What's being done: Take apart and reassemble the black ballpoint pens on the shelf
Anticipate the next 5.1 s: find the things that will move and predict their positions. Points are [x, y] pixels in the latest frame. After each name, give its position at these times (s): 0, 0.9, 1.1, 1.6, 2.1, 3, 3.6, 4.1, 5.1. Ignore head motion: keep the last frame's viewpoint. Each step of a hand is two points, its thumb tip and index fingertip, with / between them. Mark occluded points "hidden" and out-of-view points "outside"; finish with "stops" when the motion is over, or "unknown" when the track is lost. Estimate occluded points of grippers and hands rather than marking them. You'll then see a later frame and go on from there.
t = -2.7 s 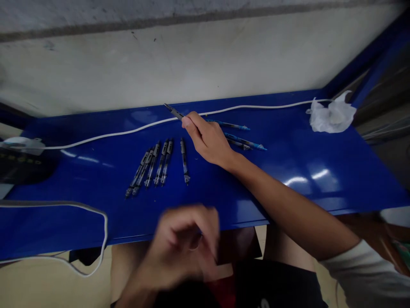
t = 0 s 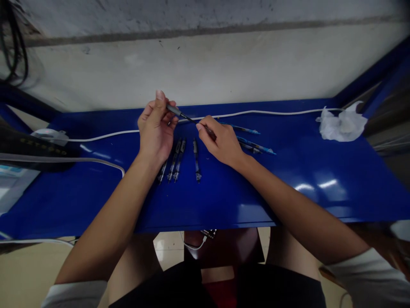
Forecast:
black ballpoint pen: [190, 119] [192, 119] [197, 119] [177, 108] [191, 116] [198, 120] stops
left hand: [158, 89]/[164, 103] [171, 94]/[181, 100] [197, 113]/[193, 105] [174, 102]/[169, 94] [191, 109]/[183, 100] [206, 120]/[195, 109] [204, 119]/[197, 112] [202, 118]/[196, 110] [201, 117]/[193, 108]
right hand: [197, 126]/[200, 134] [198, 125]/[201, 132] [199, 125]/[201, 129] [200, 123]/[201, 122] [197, 126]/[202, 129] [196, 127]/[202, 125] stops

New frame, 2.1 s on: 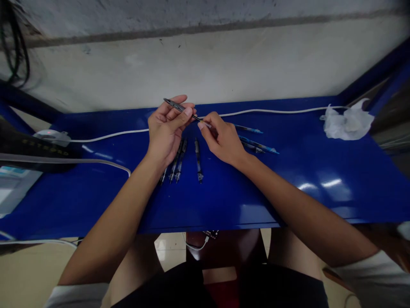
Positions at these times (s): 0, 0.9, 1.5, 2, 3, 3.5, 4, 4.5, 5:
black ballpoint pen: [192, 115] [200, 120] [199, 120] [197, 118] stops
left hand: [192, 108]/[184, 99] [207, 119]/[197, 109] [206, 119]/[198, 111] [203, 117]/[198, 109] [202, 117]/[195, 108] [198, 114]/[194, 106] [199, 114]/[194, 106] [198, 112]/[194, 106] [197, 110]/[194, 105]

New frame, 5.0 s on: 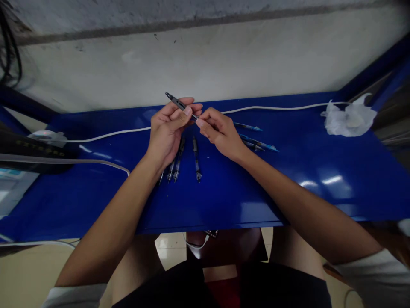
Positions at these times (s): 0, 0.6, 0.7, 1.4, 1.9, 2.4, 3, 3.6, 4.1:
black ballpoint pen: [192, 115] [205, 115] [217, 115] [231, 127] [230, 128] [228, 126] [196, 119] [207, 153] [212, 162]
black ballpoint pen: [197, 159] [197, 159] [197, 159] [197, 159] [197, 159] [197, 159] [197, 159] [197, 159] [202, 166]
left hand: [193, 107]/[191, 102] [162, 85]/[186, 97] [147, 80]/[181, 96] [161, 86]/[187, 102] [162, 87]/[188, 104] [222, 140]/[217, 123] [179, 100]/[174, 98] [206, 131]/[204, 125] [207, 141]/[212, 144]
right hand: [195, 118]/[204, 129] [209, 98]/[214, 112] [214, 93]/[214, 110] [242, 88]/[241, 115] [242, 91]/[242, 116] [246, 91]/[243, 118] [200, 113]/[200, 121] [194, 141]/[212, 151] [223, 243]/[221, 248]

